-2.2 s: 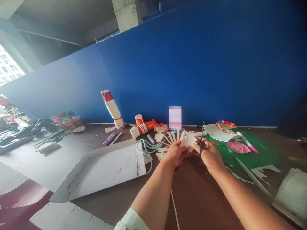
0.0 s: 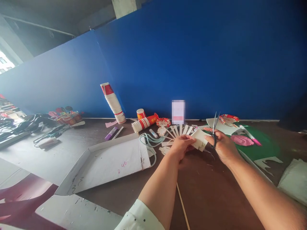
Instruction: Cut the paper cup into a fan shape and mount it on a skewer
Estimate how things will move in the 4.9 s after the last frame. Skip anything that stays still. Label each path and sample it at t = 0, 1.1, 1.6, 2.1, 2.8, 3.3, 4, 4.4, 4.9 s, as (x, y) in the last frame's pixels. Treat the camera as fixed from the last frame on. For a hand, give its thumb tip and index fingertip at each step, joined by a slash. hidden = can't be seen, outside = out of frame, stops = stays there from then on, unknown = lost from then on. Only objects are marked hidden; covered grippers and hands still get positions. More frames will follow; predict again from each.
black-handled scissors: (214, 132) (209, 133) (212, 133) (202, 138) (196, 140) (195, 140) (198, 140) (196, 141) (198, 141)
small white paper cutout: (200, 139) (200, 140) (200, 141) (188, 134) (182, 131) (180, 131) (185, 133) (181, 132) (186, 133)
left hand: (199, 138)/(191, 139) (198, 137)/(193, 139) (200, 139)/(194, 140) (191, 133)/(189, 133) (183, 128)/(180, 128) (181, 128)/(178, 127) (186, 131)/(182, 129) (183, 129)/(179, 128) (190, 132)/(187, 131)
right hand: (203, 136)/(203, 128) (199, 138)/(199, 130) (201, 136)/(201, 129) (196, 139)/(196, 144) (192, 145)/(191, 146) (190, 147)/(187, 145) (192, 143)/(195, 149) (190, 146)/(188, 147) (191, 143)/(195, 150)

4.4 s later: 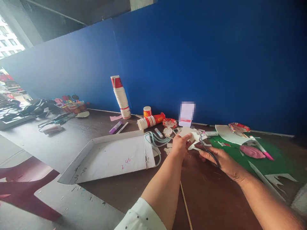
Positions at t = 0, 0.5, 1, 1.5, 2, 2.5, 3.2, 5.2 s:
small white paper cutout: (190, 135) (196, 137) (199, 138) (199, 138) (200, 139) (199, 138) (198, 138) (194, 134)
left hand: (193, 133)/(188, 131) (200, 137)/(197, 135) (204, 138)/(199, 137) (202, 138)/(198, 137) (202, 138)/(198, 138) (202, 138)/(197, 137) (202, 138)/(198, 137) (199, 137)/(197, 134)
right hand: (199, 151)/(196, 151) (201, 148)/(203, 156) (202, 146)/(207, 155) (203, 146)/(206, 155) (202, 147)/(207, 156) (202, 145)/(208, 156) (202, 146)/(207, 156) (201, 148)/(202, 155)

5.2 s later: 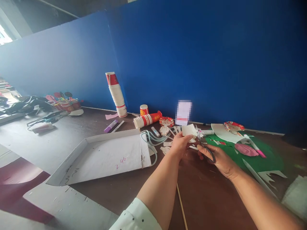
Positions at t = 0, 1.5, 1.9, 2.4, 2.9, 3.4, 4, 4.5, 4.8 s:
right hand: (197, 146)/(198, 154) (195, 146)/(201, 157) (195, 146)/(202, 158) (195, 146)/(200, 156) (194, 146)/(198, 155) (193, 146)/(192, 148) (193, 147)/(194, 154) stops

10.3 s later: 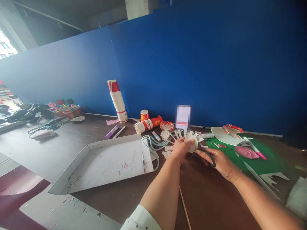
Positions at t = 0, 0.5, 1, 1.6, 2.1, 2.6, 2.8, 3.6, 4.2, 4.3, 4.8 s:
black-handled scissors: (203, 149) (203, 150) (204, 150) (205, 150) (204, 150) (203, 149) (203, 149) (203, 149) (209, 144) (208, 144) (204, 150)
right hand: (196, 152)/(202, 161) (196, 152)/(202, 161) (196, 151)/(203, 160) (197, 152)/(204, 162) (196, 151)/(204, 161) (195, 150)/(200, 161) (195, 150)/(203, 162) (194, 150)/(199, 158) (201, 144)/(205, 155) (201, 145)/(204, 155) (198, 150)/(197, 155)

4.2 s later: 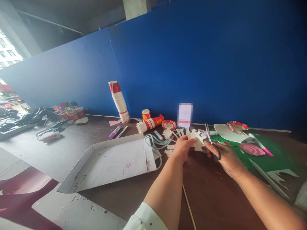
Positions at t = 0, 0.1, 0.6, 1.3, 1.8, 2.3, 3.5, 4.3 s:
black-handled scissors: (212, 142) (211, 142) (207, 148) (207, 147) (207, 147) (207, 147) (206, 146) (204, 146)
right hand: (204, 142)/(208, 153) (204, 142)/(207, 153) (201, 148)/(200, 153) (200, 149)/(206, 158) (200, 148)/(207, 158) (199, 149)/(206, 158) (198, 147)/(205, 159) (196, 148)/(204, 159)

